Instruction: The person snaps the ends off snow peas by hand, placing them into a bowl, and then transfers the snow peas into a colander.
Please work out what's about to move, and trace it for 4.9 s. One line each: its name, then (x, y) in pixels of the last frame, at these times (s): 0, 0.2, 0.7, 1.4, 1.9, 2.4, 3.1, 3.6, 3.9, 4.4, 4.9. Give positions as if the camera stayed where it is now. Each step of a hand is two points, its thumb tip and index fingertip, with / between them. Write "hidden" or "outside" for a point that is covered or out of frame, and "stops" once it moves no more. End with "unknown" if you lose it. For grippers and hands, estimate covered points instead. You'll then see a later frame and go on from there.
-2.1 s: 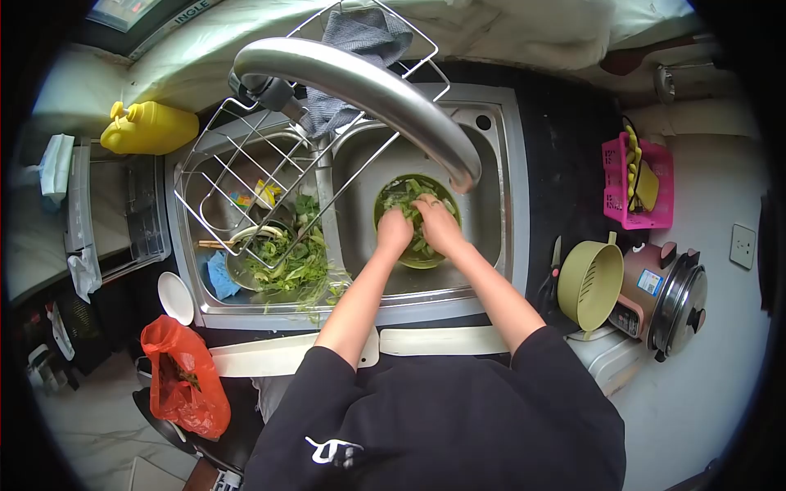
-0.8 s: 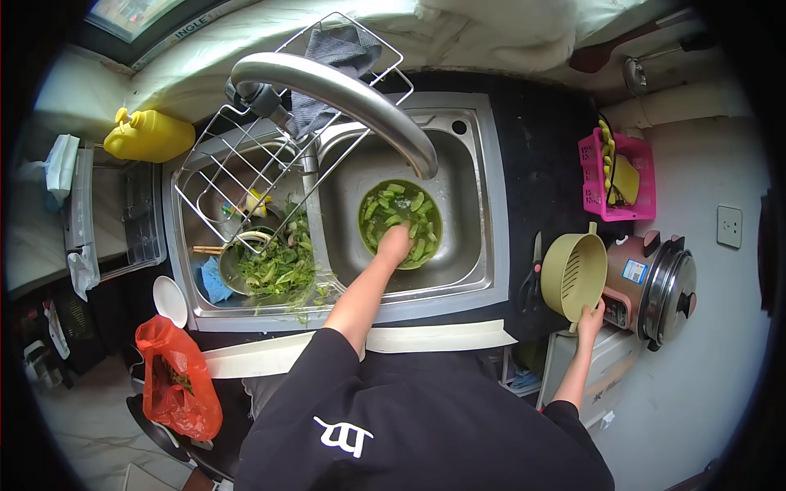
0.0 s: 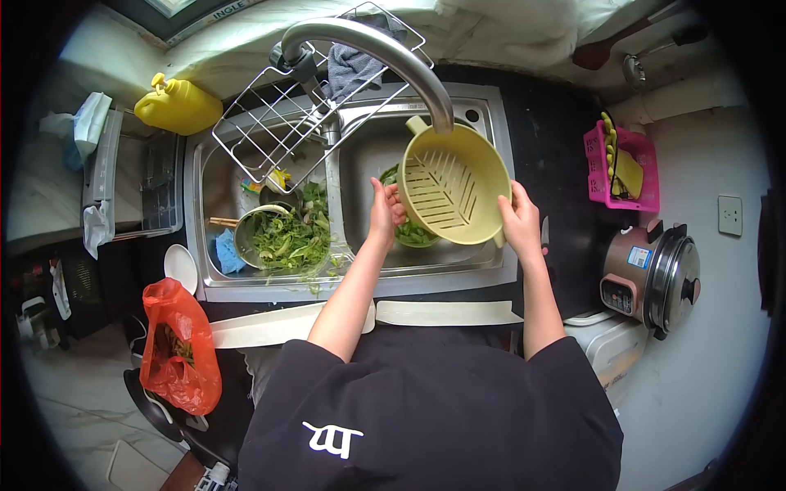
yellow-green plastic colander: (456, 183) (410, 180) (332, 231) (334, 241) (352, 236) (369, 232) (361, 230) (354, 226) (371, 226) (385, 223) (392, 229)
handful of green snow peas: hidden hidden hidden hidden (427, 196) (375, 229) (366, 225) (368, 225) (368, 227) (367, 218) (375, 225)
left hand: (371, 177)/(407, 186) (356, 205)/(383, 200) (300, 258)/(307, 245) (306, 268)/(308, 254) (333, 259)/(314, 241) (326, 255)/(338, 246) (317, 253)/(332, 246) (311, 250)/(332, 239) (330, 250)/(330, 240) (350, 249)/(337, 229) (355, 253)/(342, 230)
right hand: (503, 196)/(503, 181) (461, 185)/(460, 171) (404, 212)/(407, 193) (411, 222)/(413, 210) (428, 170)/(420, 179) (410, 185)/(406, 185) (405, 208)/(402, 190) (411, 206)/(406, 199) (414, 189)/(411, 190) (380, 239)/(381, 226) (379, 237)/(380, 227)

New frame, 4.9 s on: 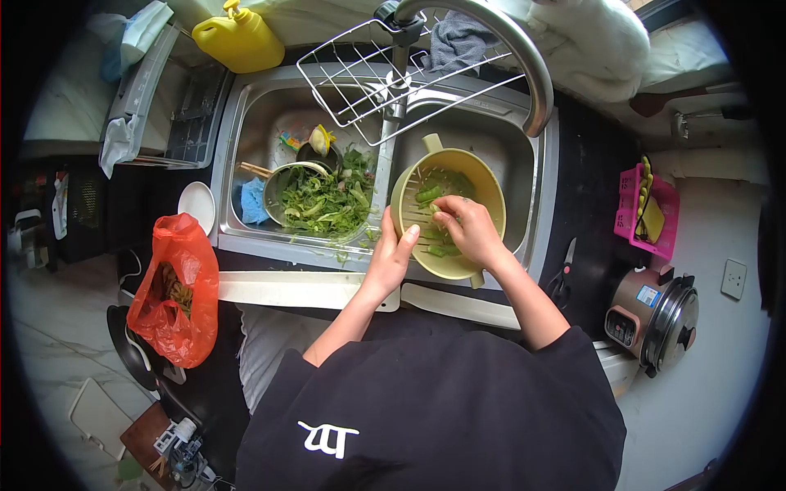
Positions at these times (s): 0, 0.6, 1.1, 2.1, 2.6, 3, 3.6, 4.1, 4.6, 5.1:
handful of green snow peas: (437, 204) (438, 208) (437, 213) (448, 226) (450, 225) (452, 225) (460, 216) (454, 213) (450, 214) (455, 204)
left hand: (415, 226)/(398, 202) (419, 229)/(401, 209) (412, 229)/(397, 215) (407, 228)/(412, 228) (409, 227)/(413, 228) (413, 228)/(412, 226) (424, 223)/(414, 214) (422, 224)/(410, 216) (429, 222)/(412, 211) (411, 205)/(404, 196)
right hand: (437, 217)/(438, 208) (440, 219)/(445, 218) (445, 220)/(447, 214) (593, 238)/(600, 234) (583, 264)/(586, 264) (574, 261)/(576, 260) (588, 154)/(589, 153) (581, 138)/(583, 139) (508, 179)/(510, 177) (493, 210)/(491, 204)

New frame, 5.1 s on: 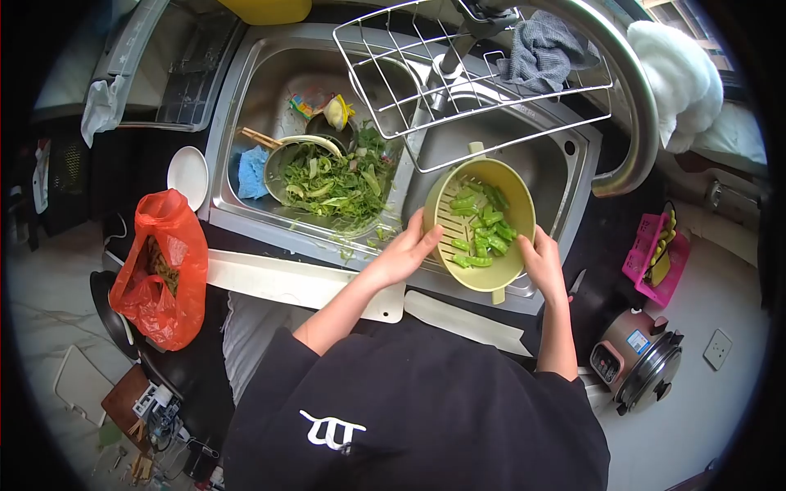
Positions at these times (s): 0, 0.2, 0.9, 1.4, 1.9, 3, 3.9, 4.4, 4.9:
yellow-green plastic colander: (480, 225) (504, 222) (536, 224) (543, 233) (515, 246) (407, 221) (405, 205) (394, 206) (410, 211)
handful of green snow peas: (484, 226) (500, 220) (533, 222) (541, 233) (509, 251) (418, 223) hidden hidden hidden
left hand: (441, 228)/(429, 204) (382, 131)/(377, 134) (369, 116)/(369, 118) (368, 108)/(367, 108) (495, 263)/(480, 255) (368, 229)/(361, 210) (363, 216)/(361, 202) (350, 217)/(355, 213) (365, 218)/(369, 211)
right hand: (520, 239)/(519, 229) (537, 240)/(533, 235) (561, 246)/(558, 238) (570, 262)/(567, 256) (544, 281)/(543, 273) (453, 185)/(457, 184) (474, 215)/(472, 199) (461, 180)/(474, 170) (443, 201)/(445, 202)

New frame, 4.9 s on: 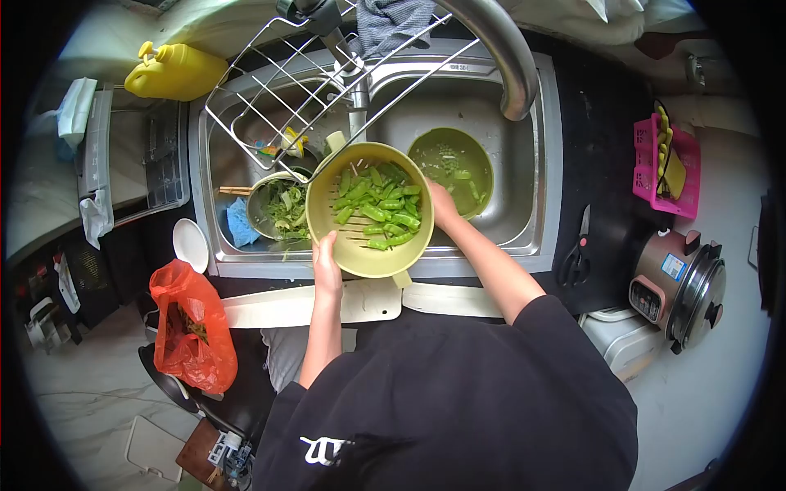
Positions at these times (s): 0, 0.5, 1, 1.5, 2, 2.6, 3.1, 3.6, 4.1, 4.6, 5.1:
yellow-green plastic colander: (370, 210) (392, 202) (401, 205) (399, 204) (352, 202) (358, 206) (361, 206) (370, 203) (349, 202) stops
left hand: (327, 231)/(334, 223) (346, 220)/(342, 203) (358, 222)/(344, 197) (353, 222)/(344, 199) (311, 229)/(310, 217) (315, 228)/(318, 217) (318, 228)/(318, 214) (326, 223)/(326, 210) (306, 226)/(311, 216) stops
right hand: (414, 187)/(418, 187) (463, 154)/(462, 153) (419, 194)/(422, 190) (422, 217)/(422, 212) (457, 163)/(461, 148) (428, 204)/(430, 199) (429, 198)/(438, 193) (388, 222)/(375, 200) (461, 181)/(452, 174) (437, 203)/(440, 208) (412, 182)/(414, 178)

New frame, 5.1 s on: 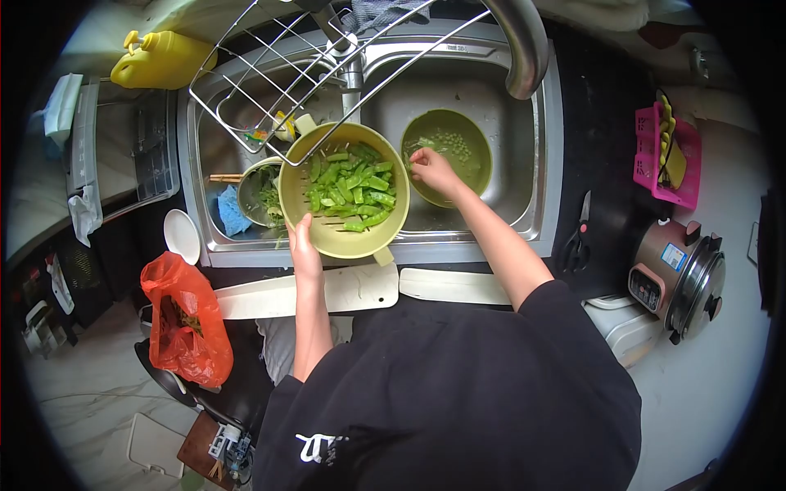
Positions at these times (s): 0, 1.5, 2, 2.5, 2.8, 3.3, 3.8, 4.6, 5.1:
yellow-green plastic colander: (344, 190) (352, 189) (369, 178) (355, 181) (357, 183) (369, 184) (361, 183) stops
left hand: (300, 214)/(305, 205) (309, 212)/(308, 199) (325, 201)/(312, 182) (312, 206)/(305, 190) (309, 208)/(307, 197) (310, 205)/(311, 189) (317, 206)/(312, 191) (310, 208)/(312, 200) (314, 203)/(314, 194)
right hand: (408, 165)/(410, 161) (421, 153)/(428, 154) (417, 167)/(410, 145) (451, 181)/(441, 174) (450, 177)/(447, 177) (425, 176)/(420, 163) (462, 162)/(455, 147) (456, 150)/(446, 136) (453, 158)/(453, 155)

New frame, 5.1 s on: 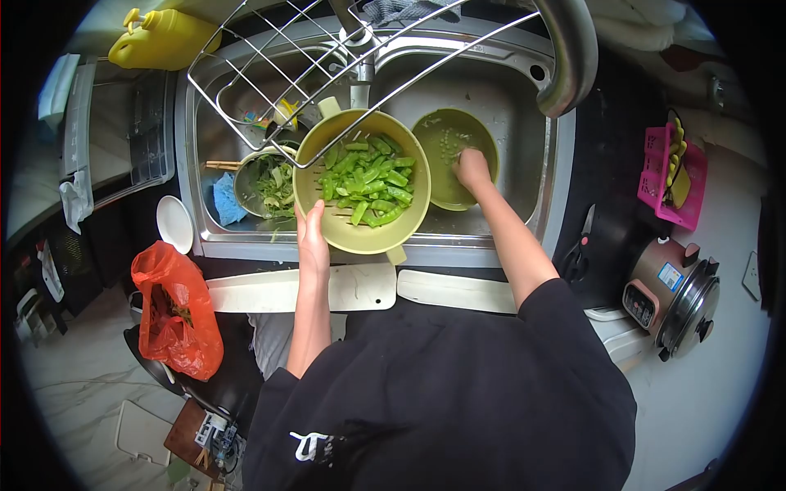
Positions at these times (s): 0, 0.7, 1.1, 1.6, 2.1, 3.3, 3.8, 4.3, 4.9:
yellow-green plastic colander: (362, 182) (380, 184) (379, 182) (353, 179) (356, 181) hidden (358, 182) (362, 184) (378, 188)
left hand: (315, 200)/(315, 189) (335, 201)/(321, 180) (331, 200)/(322, 181) (307, 203)/(302, 188) (309, 203)/(306, 191) unknown
right hand: (458, 159)/(458, 155) (427, 189)/(424, 179) (469, 162)/(464, 154) (454, 156)/(451, 135) (446, 157)/(441, 138) (458, 183)/(458, 186) (435, 194)/(441, 197) (456, 166)/(454, 182) (392, 229)/(382, 210)

